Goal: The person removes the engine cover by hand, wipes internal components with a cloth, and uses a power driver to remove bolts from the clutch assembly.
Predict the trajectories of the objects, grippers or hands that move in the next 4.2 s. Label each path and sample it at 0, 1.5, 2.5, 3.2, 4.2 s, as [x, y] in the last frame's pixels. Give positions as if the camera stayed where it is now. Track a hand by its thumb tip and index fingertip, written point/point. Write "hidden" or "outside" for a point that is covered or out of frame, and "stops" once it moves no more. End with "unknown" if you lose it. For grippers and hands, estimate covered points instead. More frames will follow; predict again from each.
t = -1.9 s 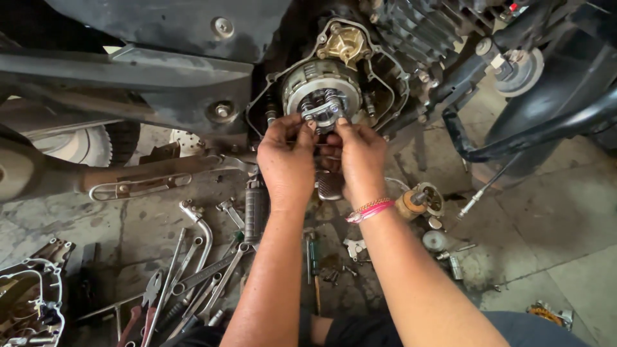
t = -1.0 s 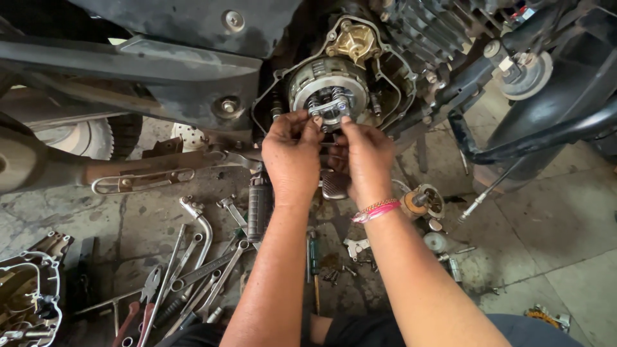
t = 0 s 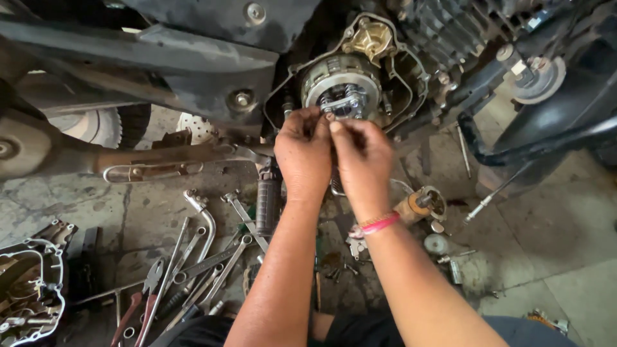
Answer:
left hand: [326, 119]/[318, 113] [296, 102]/[316, 117] stops
right hand: [343, 123]/[342, 126] [327, 112]/[319, 115] [331, 107]/[321, 115] stops

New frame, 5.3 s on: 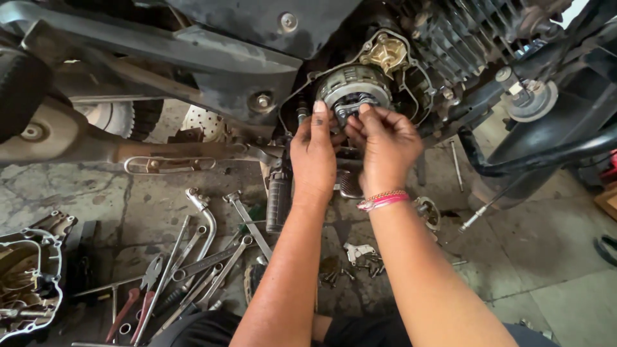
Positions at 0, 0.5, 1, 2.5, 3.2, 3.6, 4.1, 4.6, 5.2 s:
right hand: [366, 107]/[370, 112] [362, 110]/[368, 112] [362, 110]/[369, 110] [371, 103]/[358, 115] [372, 103]/[361, 116] [371, 104]/[361, 116] [371, 104]/[359, 114] stops

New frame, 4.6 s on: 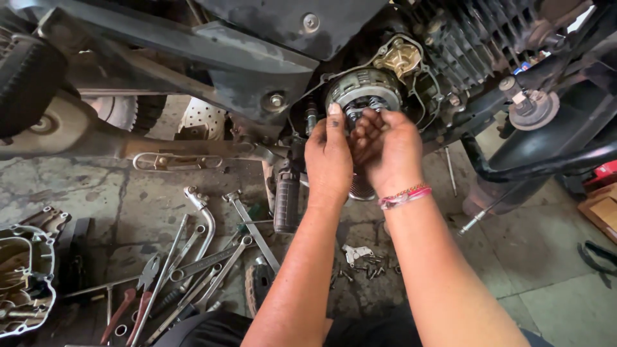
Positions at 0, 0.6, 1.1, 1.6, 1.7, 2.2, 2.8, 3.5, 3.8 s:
silver clutch spring bolt: hidden hidden [352, 128] [360, 132] [366, 131] [362, 133] [358, 131] [365, 126] [360, 119]
left hand: [335, 108]/[348, 121] [332, 108]/[347, 124] [352, 128]/[346, 123] [361, 132]/[366, 142] [367, 131]/[369, 140] [365, 135]/[369, 143] [360, 128]/[363, 140] [367, 126]/[368, 136] [370, 119]/[366, 131]
right hand: [387, 108]/[371, 115] [384, 108]/[373, 115] [432, 199]/[419, 205] [446, 256]/[438, 260] [442, 258]/[434, 261] [438, 265]/[432, 270] [416, 265]/[413, 266] [408, 272]/[410, 270] [399, 276]/[414, 246]

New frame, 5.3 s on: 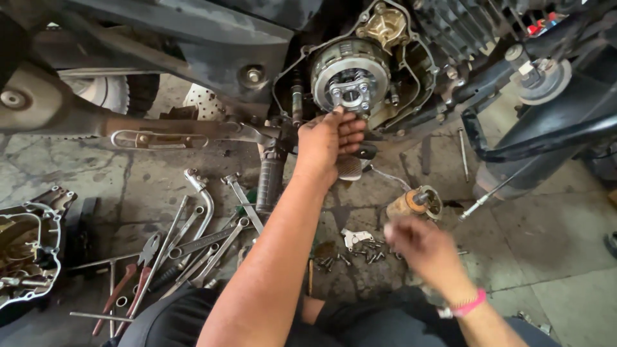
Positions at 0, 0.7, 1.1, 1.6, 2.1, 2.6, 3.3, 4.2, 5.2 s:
left hand: [341, 108]/[350, 117] [335, 112]/[339, 120] [331, 114]/[339, 118] [332, 115]/[339, 119] [332, 118]/[339, 121] [324, 110]/[338, 119] [318, 110]/[334, 120] [321, 104]/[335, 112] [328, 110]/[335, 114]
right hand: [389, 234]/[392, 227] [352, 88]/[357, 92] [362, 87]/[358, 96] [366, 90]/[360, 96] [367, 94]/[360, 99] [311, 115]/[322, 60] [305, 115]/[325, 56] [311, 105]/[341, 42] [312, 102]/[340, 45]

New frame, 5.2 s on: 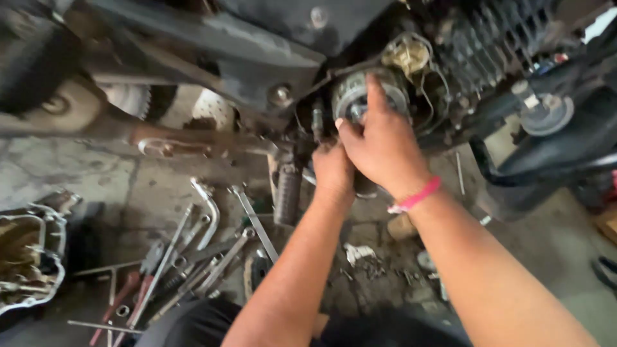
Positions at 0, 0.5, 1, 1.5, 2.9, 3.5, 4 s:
left hand: [347, 132]/[353, 136] [350, 138]/[355, 143] [338, 198]/[334, 195] [343, 284]/[337, 282] [343, 286]/[340, 282] [352, 263]/[342, 257] [379, 288]/[374, 282]
right hand: [342, 125]/[370, 76] [446, 290]/[441, 277] [451, 281]/[451, 250] [453, 281]/[445, 248] [430, 278]/[426, 260] [419, 281]/[412, 253] [443, 309]/[435, 281]

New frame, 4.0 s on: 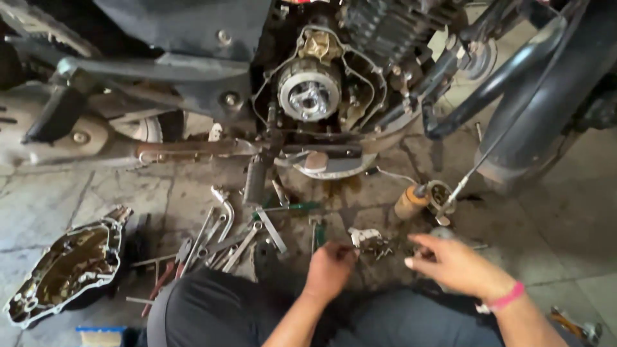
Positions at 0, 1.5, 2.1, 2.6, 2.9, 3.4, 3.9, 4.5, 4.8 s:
left hand: [352, 249]/[349, 245] [297, 105]/[299, 103] [292, 109]/[298, 103] stops
right hand: [411, 263]/[410, 240] [389, 252]/[389, 234] [281, 101]/[291, 101] [276, 101]/[288, 106] [277, 100]/[288, 106] [275, 100]/[288, 105] [274, 99]/[287, 105] [283, 100]/[293, 109] [276, 101]/[286, 104]

